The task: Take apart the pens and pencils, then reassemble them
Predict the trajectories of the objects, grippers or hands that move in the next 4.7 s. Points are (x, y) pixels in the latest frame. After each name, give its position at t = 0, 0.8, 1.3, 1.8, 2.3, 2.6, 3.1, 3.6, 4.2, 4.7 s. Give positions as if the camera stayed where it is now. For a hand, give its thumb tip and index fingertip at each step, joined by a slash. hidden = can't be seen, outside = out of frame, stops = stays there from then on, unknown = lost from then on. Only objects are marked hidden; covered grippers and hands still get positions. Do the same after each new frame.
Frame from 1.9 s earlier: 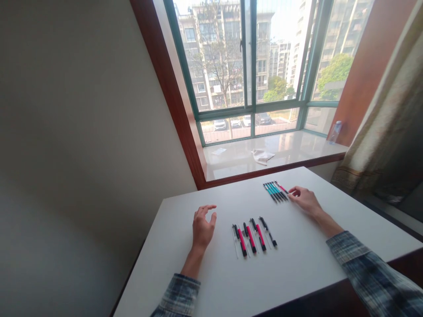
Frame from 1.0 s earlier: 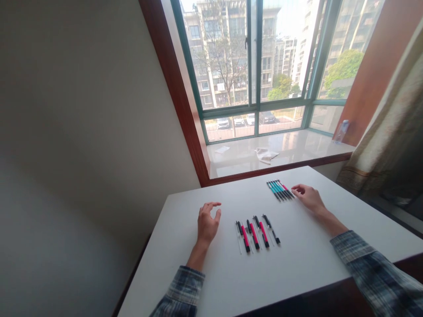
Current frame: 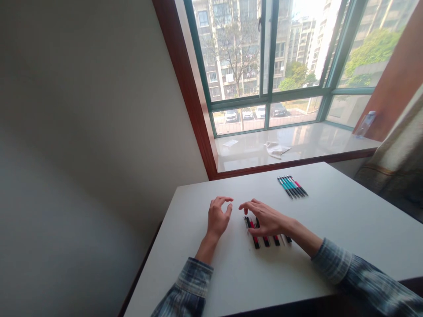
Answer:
black pen grip: (248, 223) (245, 210) (239, 203) (234, 204) (238, 205) stops
small silver pen tip: hidden hidden hidden hidden (244, 202) (245, 203) (245, 206) (244, 206) (243, 211) hidden
left hand: (230, 204)/(234, 201) (236, 203)/(238, 202) (240, 205)/(240, 204) (235, 205)/(235, 203) (239, 207)/(240, 205) (240, 208)/(241, 206) (241, 209)/(243, 207) (241, 208)/(242, 206) (240, 207)/(239, 200) (243, 206)/(241, 205)
right hand: (252, 231)/(240, 212) (246, 218)/(240, 204) (241, 212)/(237, 201) (245, 215)/(245, 215) (246, 202)/(244, 201) (246, 204)/(244, 202) (246, 202)/(248, 210) (245, 205)/(246, 205) (243, 211)/(246, 212) (243, 216)/(243, 213)

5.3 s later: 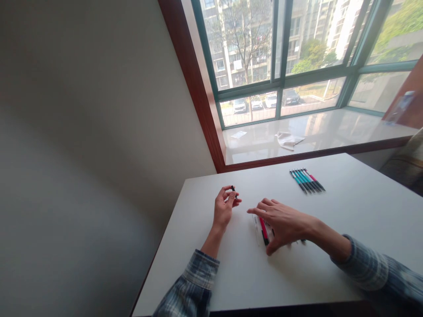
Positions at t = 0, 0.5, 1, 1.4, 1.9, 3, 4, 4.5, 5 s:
red pen barrel with black clip: (264, 231) (253, 209) (250, 208) (241, 200) (240, 201) (248, 210) (225, 193) (225, 197) (238, 206)
black pen grip: (233, 189) (239, 191) (243, 191) (234, 189) (239, 192) (252, 201) (215, 187) (216, 189) (235, 195)
thin pen ink refill: (258, 232) (258, 232) (258, 232) (258, 232) (258, 232) (258, 232) (245, 242) (238, 247) (247, 181)
left hand: (236, 191)/(234, 189) (244, 196)/(241, 192) (250, 199)/(250, 196) (242, 195)/(240, 193) (243, 197)/(242, 193) (255, 205)/(255, 201) (222, 192)/(220, 190) (224, 193)/(222, 190) (240, 201)/(239, 196)
right hand: (270, 256)/(246, 212) (256, 225)/(242, 195) (252, 222)/(241, 195) (255, 222)/(250, 210) (256, 205)/(254, 206) (256, 201)/(253, 196) (251, 237)/(258, 239) (253, 241)/(252, 249) (246, 188)/(246, 186)

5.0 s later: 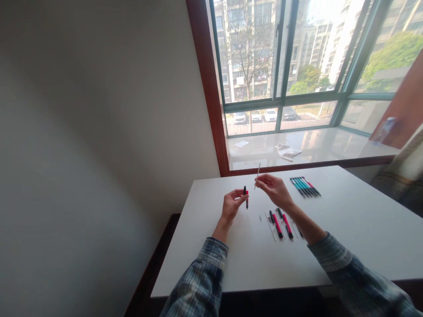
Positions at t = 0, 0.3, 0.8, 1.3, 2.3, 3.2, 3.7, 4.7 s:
red pen barrel with black clip: (247, 200) (247, 200) (244, 193) (244, 197) (252, 210) (253, 210) (252, 207) (241, 197)
black pen grip: (245, 190) (246, 191) (238, 188) (239, 187) (258, 197) (258, 198) (272, 180) (265, 186)
thin pen ink refill: (257, 176) (251, 179) (238, 184) (240, 182) (263, 193) (264, 194) (261, 189) (254, 191)
small metal pen spring: (260, 218) (260, 218) (260, 218) (260, 203) (267, 187) hidden hidden hidden
left hand: (249, 195)/(247, 192) (250, 195)/(248, 192) (245, 192)/(243, 190) (245, 191)/(244, 190) (260, 203)/(260, 203) (261, 203)/(262, 203) (259, 200)/(257, 198) (245, 196)/(247, 195)
right hand: (256, 182)/(255, 182) (249, 186)/(249, 186) (261, 212)/(259, 214) (261, 203)/(260, 206) (268, 188)/(267, 184) (261, 202)/(258, 198) (273, 181)/(271, 179) (269, 186)/(267, 183)

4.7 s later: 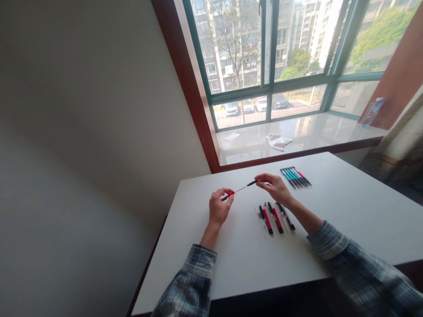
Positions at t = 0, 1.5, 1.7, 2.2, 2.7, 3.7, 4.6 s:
red pen barrel with black clip: (228, 196) (235, 200) stops
black pen grip: (252, 183) (246, 192) (246, 192) stops
left hand: (232, 196)/(234, 194) (239, 198)/(242, 197) stops
right hand: (256, 183)/(254, 180) (250, 191)/(248, 188) (249, 192)/(248, 191) (249, 190)/(257, 201) (250, 194)/(248, 191) (249, 193)/(253, 199) (248, 195)/(250, 196)

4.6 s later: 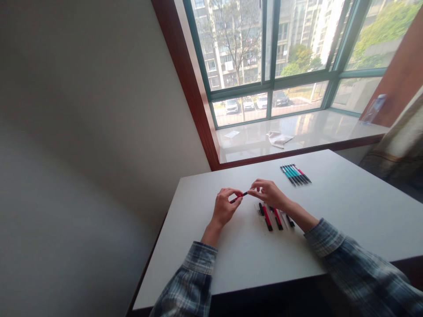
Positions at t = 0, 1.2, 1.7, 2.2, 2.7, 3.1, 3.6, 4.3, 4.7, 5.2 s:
red pen barrel with black clip: (236, 199) (239, 181) (239, 182) (239, 183) (240, 187) (239, 187) (241, 180) (301, 169) stops
black pen grip: (246, 194) (252, 180) (250, 181) (251, 182) (250, 185) (249, 185) (254, 184) (309, 174) (307, 175) (307, 177)
left hand: (242, 197)/(244, 196) (227, 185)/(224, 178) (227, 188)/(225, 178) (228, 189)/(227, 180) (232, 188)/(231, 187) (230, 187)/(229, 186) (229, 186)/(223, 178) (230, 186)/(226, 182) stops
right hand: (248, 193)/(250, 194) (256, 179)/(257, 182) (255, 180)/(256, 183) (254, 180)/(257, 184) (252, 183)/(254, 188) (253, 185)/(250, 182) (258, 185)/(254, 184) (312, 176)/(311, 174) (309, 176)/(309, 175) (310, 176)/(307, 175)

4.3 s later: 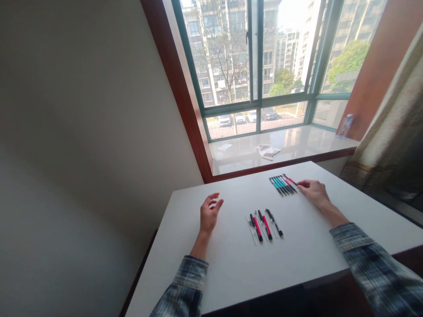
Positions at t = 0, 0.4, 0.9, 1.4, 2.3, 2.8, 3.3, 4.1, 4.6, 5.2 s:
black pen grip: (252, 220) (252, 220) (252, 220) (252, 220) (252, 220) (252, 220) (242, 207) (228, 204) (232, 207) (232, 207)
left hand: (223, 199)/(219, 195) (223, 198)/(222, 197) (220, 197)/(221, 198) (221, 197)/(221, 198) (221, 198)/(222, 198) (221, 199)/(222, 198) (229, 201)/(229, 200) (232, 206)/(231, 204) (236, 208)/(235, 207) (236, 208)/(235, 207)
right hand: (299, 186)/(298, 185) (297, 187)/(296, 185) (297, 186)/(295, 185) (297, 187)/(295, 185) (277, 196)/(274, 185) (255, 227)/(244, 209) (244, 215)/(238, 202) (249, 210)/(249, 212) (251, 226)/(250, 223) (249, 222)/(250, 219)

